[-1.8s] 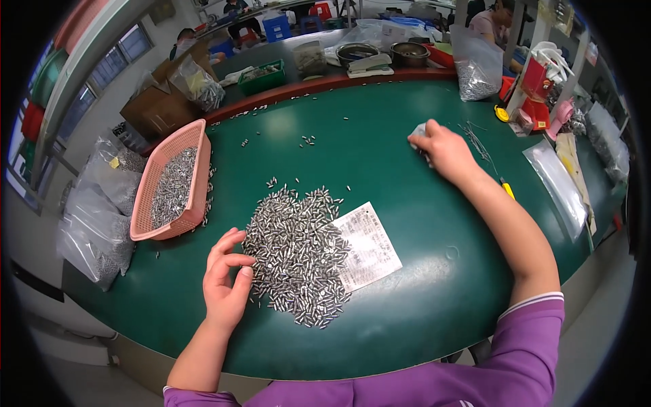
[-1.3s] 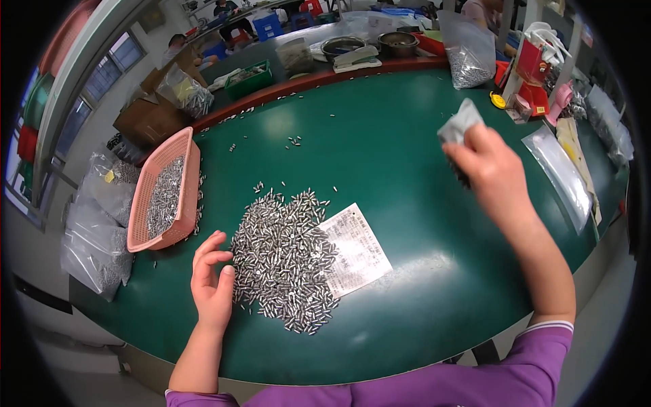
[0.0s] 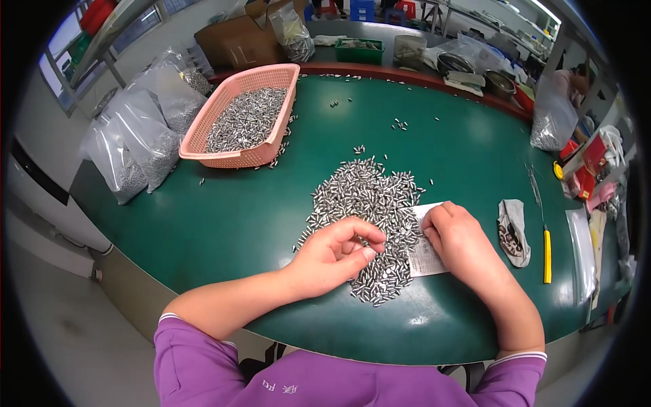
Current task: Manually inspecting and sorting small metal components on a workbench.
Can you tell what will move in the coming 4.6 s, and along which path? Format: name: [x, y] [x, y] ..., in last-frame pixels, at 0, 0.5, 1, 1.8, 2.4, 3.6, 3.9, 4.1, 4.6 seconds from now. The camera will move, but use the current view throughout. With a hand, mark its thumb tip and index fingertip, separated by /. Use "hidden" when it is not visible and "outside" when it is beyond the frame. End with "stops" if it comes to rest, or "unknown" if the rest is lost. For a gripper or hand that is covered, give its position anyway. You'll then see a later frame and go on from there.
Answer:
small silver metal component: [374, 251] [379, 285] [380, 282] [379, 285] [373, 259] [379, 279] stops
left hand: [370, 253]/[382, 238] [380, 285]/[393, 271] [377, 284]/[380, 274] [371, 283]/[374, 281] [365, 252]/[379, 256] [374, 274]/[378, 272] [372, 264]/[377, 272] [370, 266]/[377, 273] [369, 267]/[376, 278]
right hand: [431, 231]/[431, 226] [391, 287]/[386, 279] [387, 288]/[392, 274] [389, 291]/[392, 277] [393, 277]/[385, 257] [389, 284]/[390, 271] [391, 281]/[390, 266] [391, 282]/[389, 268] [391, 288]/[393, 274]

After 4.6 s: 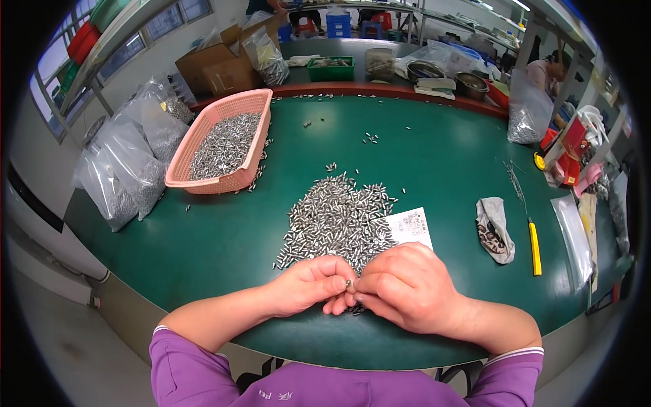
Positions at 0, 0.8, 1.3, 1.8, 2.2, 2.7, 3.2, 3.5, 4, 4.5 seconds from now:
yellow utility knife: [534, 247] [534, 247] [534, 247] [534, 247] [536, 251] [469, 352] [421, 367] [414, 370] [415, 369] [418, 365]
small silver metal component: [350, 284] [348, 292] [345, 291] [347, 306] [390, 334] [385, 340] [387, 340] stops
left hand: [341, 277]/[351, 287] [340, 289]/[347, 290] [339, 284]/[347, 291] [343, 307]/[345, 301] [382, 338]/[384, 330] [376, 342]/[384, 334] [377, 341]/[378, 338] stops
right hand: [364, 296]/[363, 282] [367, 300]/[364, 290] [360, 300]/[359, 288] [536, 233]/[544, 217] [531, 260]/[545, 244] [469, 370]/[469, 352] [420, 384]/[424, 357] [414, 388]/[418, 358] [414, 386]/[418, 357] [423, 385]/[419, 357]

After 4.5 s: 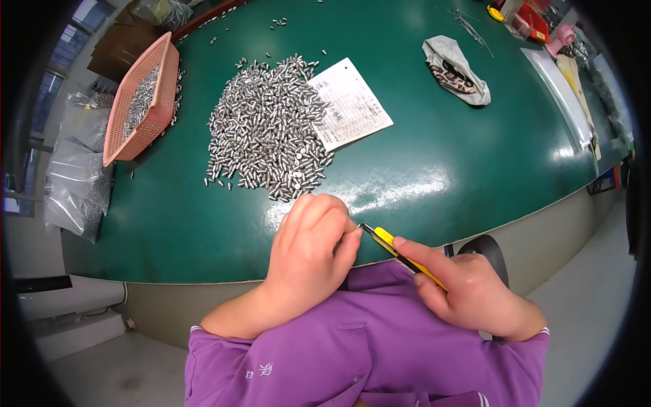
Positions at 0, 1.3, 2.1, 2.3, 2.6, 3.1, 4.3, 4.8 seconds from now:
yellow utility knife: [403, 254] [441, 89] stops
left hand: [352, 232]/[346, 231] [253, 137]/[267, 127] [258, 132]/[272, 133] [255, 125]/[273, 131] [253, 124]/[271, 132] [255, 129]/[267, 126] [258, 133]/[275, 135] [255, 141]/[275, 128]
right hand: [422, 280]/[404, 243] [315, 121]/[309, 113] [298, 112]/[281, 95] [318, 117]/[309, 107] [316, 116]/[312, 108] [307, 107]/[303, 97] [326, 111]/[321, 108] [329, 114]/[326, 111]

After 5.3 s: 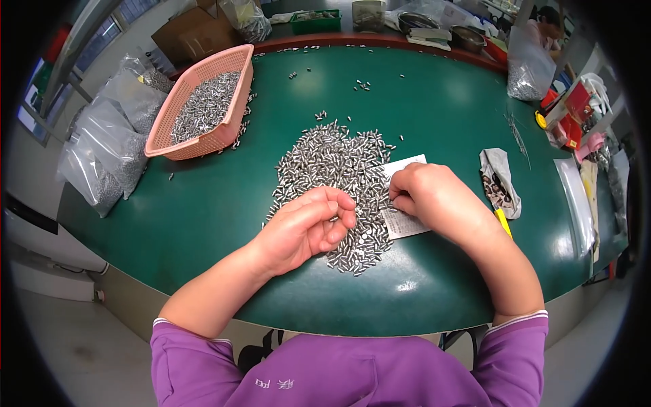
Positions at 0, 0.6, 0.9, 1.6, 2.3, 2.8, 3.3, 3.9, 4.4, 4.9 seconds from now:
left hand: [332, 205]/[350, 202] [349, 217]/[353, 214] [342, 205]/[352, 211] [337, 197]/[350, 211] [350, 215]/[357, 211] [340, 206]/[349, 210] [335, 202]/[351, 204] [347, 212]/[353, 207] [333, 200]/[352, 203] [338, 204]/[353, 205]
right hand: [402, 201]/[403, 195] [361, 216]/[360, 208] [376, 188]/[369, 180] [389, 192]/[380, 182] [363, 215]/[363, 205] [390, 199]/[386, 183] [399, 198]/[398, 193] [368, 206]/[363, 195] [408, 202]/[405, 190] [398, 190]/[396, 182]

